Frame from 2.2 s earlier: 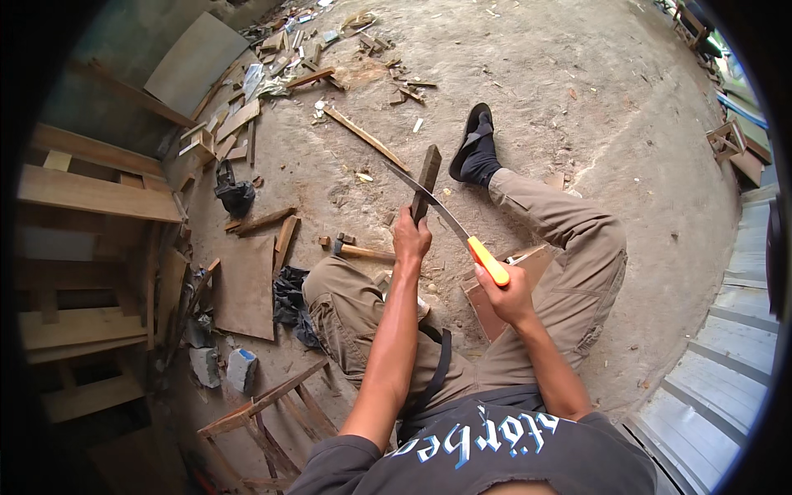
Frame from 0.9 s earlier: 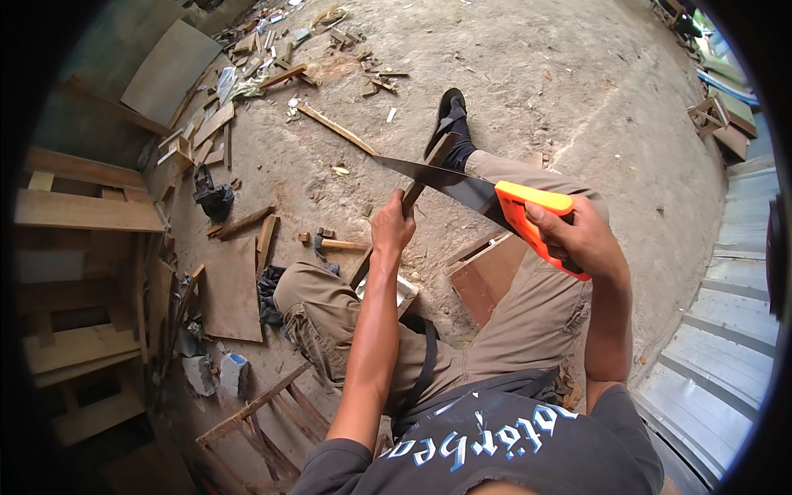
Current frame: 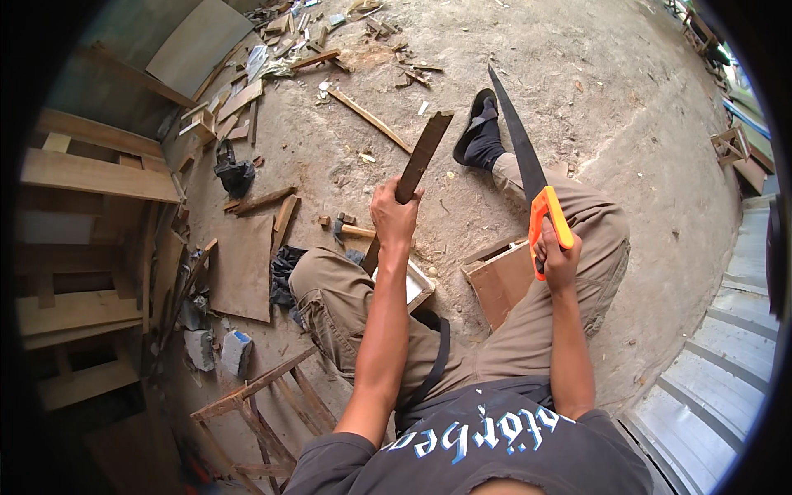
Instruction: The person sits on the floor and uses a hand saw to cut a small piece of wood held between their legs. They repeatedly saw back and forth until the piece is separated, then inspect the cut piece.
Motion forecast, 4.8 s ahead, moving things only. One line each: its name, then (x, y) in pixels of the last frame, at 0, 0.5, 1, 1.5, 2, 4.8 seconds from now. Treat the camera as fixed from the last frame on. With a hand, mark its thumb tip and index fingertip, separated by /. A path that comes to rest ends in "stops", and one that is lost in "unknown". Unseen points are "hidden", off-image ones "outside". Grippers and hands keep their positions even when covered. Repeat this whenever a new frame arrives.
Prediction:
hand saw with orange-yellow handle: (532, 179) (523, 186) (482, 162) (494, 163) (481, 147) (459, 271)
dark wooden slat: (402, 196) (401, 193) (388, 196) (414, 215) (427, 215) (416, 235)
left hand: (421, 193)/(402, 180) (416, 191)/(399, 176) (397, 182)/(398, 197) (419, 187)/(430, 212) (436, 194)/(441, 196) (408, 218)/(420, 236)
right hand: (545, 224)/(540, 232) (528, 224)/(529, 237) (486, 204)/(497, 214) (474, 194)/(479, 192) (457, 155)/(465, 169) (469, 305)/(480, 312)

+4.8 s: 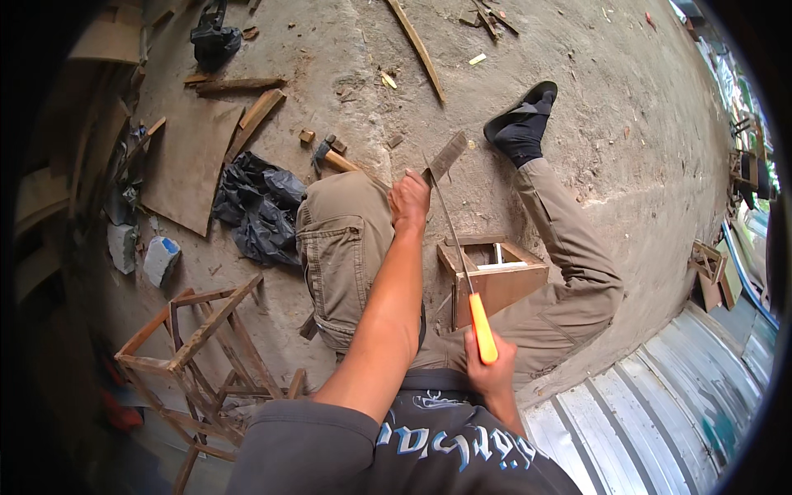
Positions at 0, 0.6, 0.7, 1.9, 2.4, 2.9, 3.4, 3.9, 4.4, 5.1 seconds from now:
hand saw with orange-yellow handle: (465, 275) (477, 245) (478, 241) (429, 284) (415, 235) (419, 218) (454, 236) (466, 246) (474, 230) (476, 239)
dark wooden slat: (411, 188) (413, 182) (412, 180) (355, 201) (367, 182) (353, 191) (370, 224) (384, 241) (407, 261) (387, 189)
left hand: (413, 168)/(413, 190) (415, 156)/(417, 177) (414, 156)/(416, 177) (370, 161)/(370, 166) (363, 159)/(370, 176) (342, 164)/(354, 183) (377, 172)/(363, 173) (377, 194)/(365, 183) (339, 138)/(321, 142) (395, 146)/(398, 173)
right hand: (465, 318)/(470, 326) (493, 289)/(496, 304) (495, 285)/(499, 301) (424, 332)/(442, 337) (420, 303)/(443, 310) (449, 283)/(463, 280) (461, 270)/(476, 273) (459, 276)/(477, 280) (471, 256)/(487, 260) (478, 280)/(494, 293)

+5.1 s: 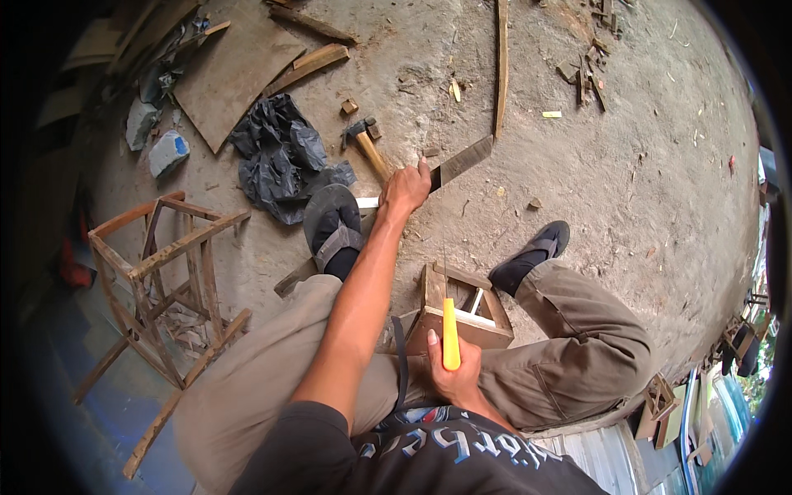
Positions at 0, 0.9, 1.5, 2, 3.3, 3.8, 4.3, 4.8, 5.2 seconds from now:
hand saw with orange-yellow handle: (448, 297) (453, 285) (449, 262) (443, 239) (442, 233) (448, 199) (466, 226) (472, 209) (467, 205)
dark wooden slat: (396, 200) (398, 196) (393, 202) (394, 199) (394, 200) (399, 208) (397, 224) (402, 214) (403, 210)
left hand: (424, 162)/(416, 187) (420, 149)/(416, 168) (420, 147)/(418, 166) (423, 151)/(419, 170) (417, 152)/(416, 172) (429, 161)/(424, 180) (445, 184)/(436, 198) (447, 165)/(435, 179) (448, 162)/(442, 186)
right hand: (430, 335)/(439, 353) (444, 336)/(445, 346) (440, 319)/(444, 329) (421, 291)/(434, 308) (428, 292)/(436, 305) (433, 236)/(438, 255) (447, 271)/(450, 287) (456, 245)/(458, 262) (451, 245)/(455, 262)

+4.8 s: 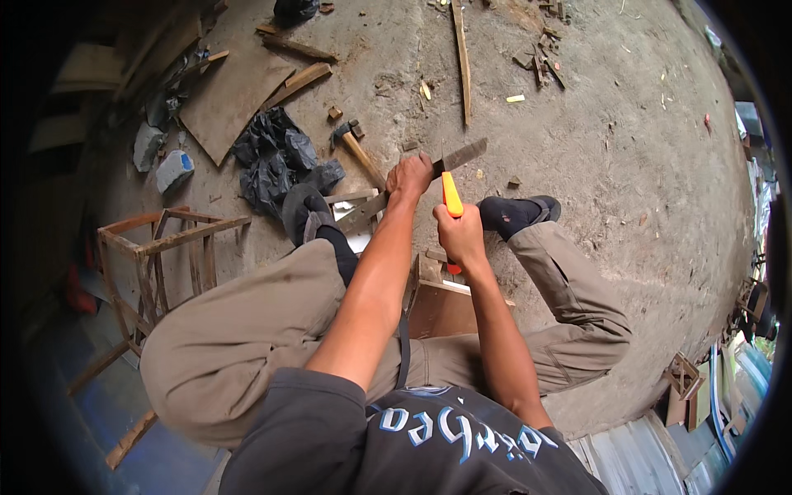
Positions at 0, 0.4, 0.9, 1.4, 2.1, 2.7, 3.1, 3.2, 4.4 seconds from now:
hand saw with orange-yellow handle: (447, 177) (443, 175) (448, 234) (431, 185) (419, 184) (276, 149) (231, 188) (228, 172) (324, 175)
dark wooden slat: (387, 198) (388, 198) (389, 201) (381, 185) (358, 187) (268, 134) (227, 213) (237, 231) (245, 331)
left hand: (425, 155)/(417, 172) (426, 152)/(424, 177) (427, 151)/(424, 170) (408, 127)/(406, 147) (376, 190)/(359, 178) (283, 133)/(258, 120) (252, 207)/(244, 209) (257, 220)/(252, 224) (254, 319)/(241, 319)
right hand: (437, 211)/(442, 229) (433, 213)/(439, 230) (435, 298)/(443, 311) (425, 233)/(432, 247) (409, 234)/(420, 242) (280, 256)/(339, 248) (270, 240)/(291, 229) (264, 237)/(279, 235) (349, 208)/(358, 197)

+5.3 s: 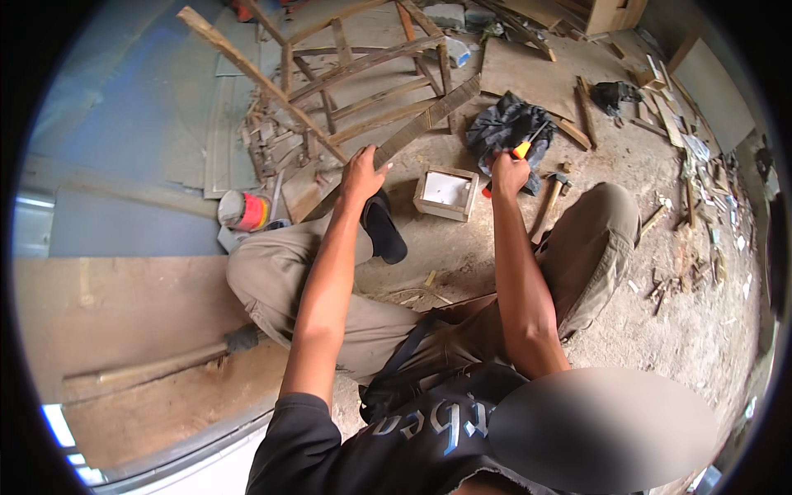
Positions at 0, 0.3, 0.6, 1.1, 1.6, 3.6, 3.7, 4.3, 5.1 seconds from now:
hand saw with orange-yellow handle: (525, 146) (518, 142) (526, 142) (512, 164) (495, 200) (479, 218) (480, 215) (486, 226) (478, 210)
dark wooden slat: (377, 157) (374, 172) (423, 202) (424, 210) (436, 196) (440, 179) stops
left hand: (389, 164)/(373, 145) (382, 181)/(369, 163) (428, 210)/(410, 194) (429, 217)/(406, 218) (454, 193)/(442, 181) (449, 160)/(450, 179) (447, 157)/(452, 180) stops
right hand: (505, 150)/(498, 156) (506, 129)/(502, 131) (510, 147)/(505, 161) (503, 191)/(501, 204) (497, 230)/(495, 248) (478, 257)/(492, 270) (478, 255)/(493, 267) (487, 274)/(498, 277) (481, 255)/(489, 262)

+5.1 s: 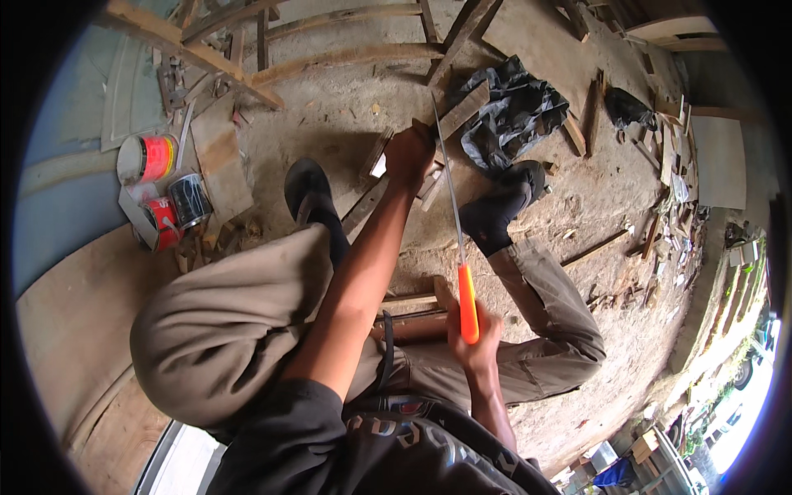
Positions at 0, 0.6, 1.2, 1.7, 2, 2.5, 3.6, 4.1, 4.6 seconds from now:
hand saw with orange-yellow handle: (459, 241) (459, 247) (428, 187) (427, 184) (450, 200) (449, 197) (471, 225) (477, 215) (473, 216)
dark wooden slat: (413, 156) (411, 154) (392, 146) (387, 138) (408, 138) (418, 139) (440, 172) (440, 164) (440, 164)
small wooden box with white inside: (406, 170) (406, 170) (406, 170) (406, 170) (406, 170) (406, 170) (406, 170) (406, 162) (424, 178)
left hand: (421, 121)/(420, 146) (420, 126)/(417, 150) (401, 118)/(396, 133) (397, 104)/(395, 124) (426, 107)/(414, 119) (441, 114)/(431, 129) (464, 151)/(455, 153) (381, 147)/(376, 126) (415, 139)/(410, 127)
right hand: (451, 307)/(456, 313) (449, 315)/(452, 312) (408, 259)/(426, 257) (419, 261)/(430, 251) (432, 275)/(440, 263) (431, 270)/(438, 254) (447, 279)/(450, 289) (448, 279)/(455, 265) (439, 275)/(449, 260)

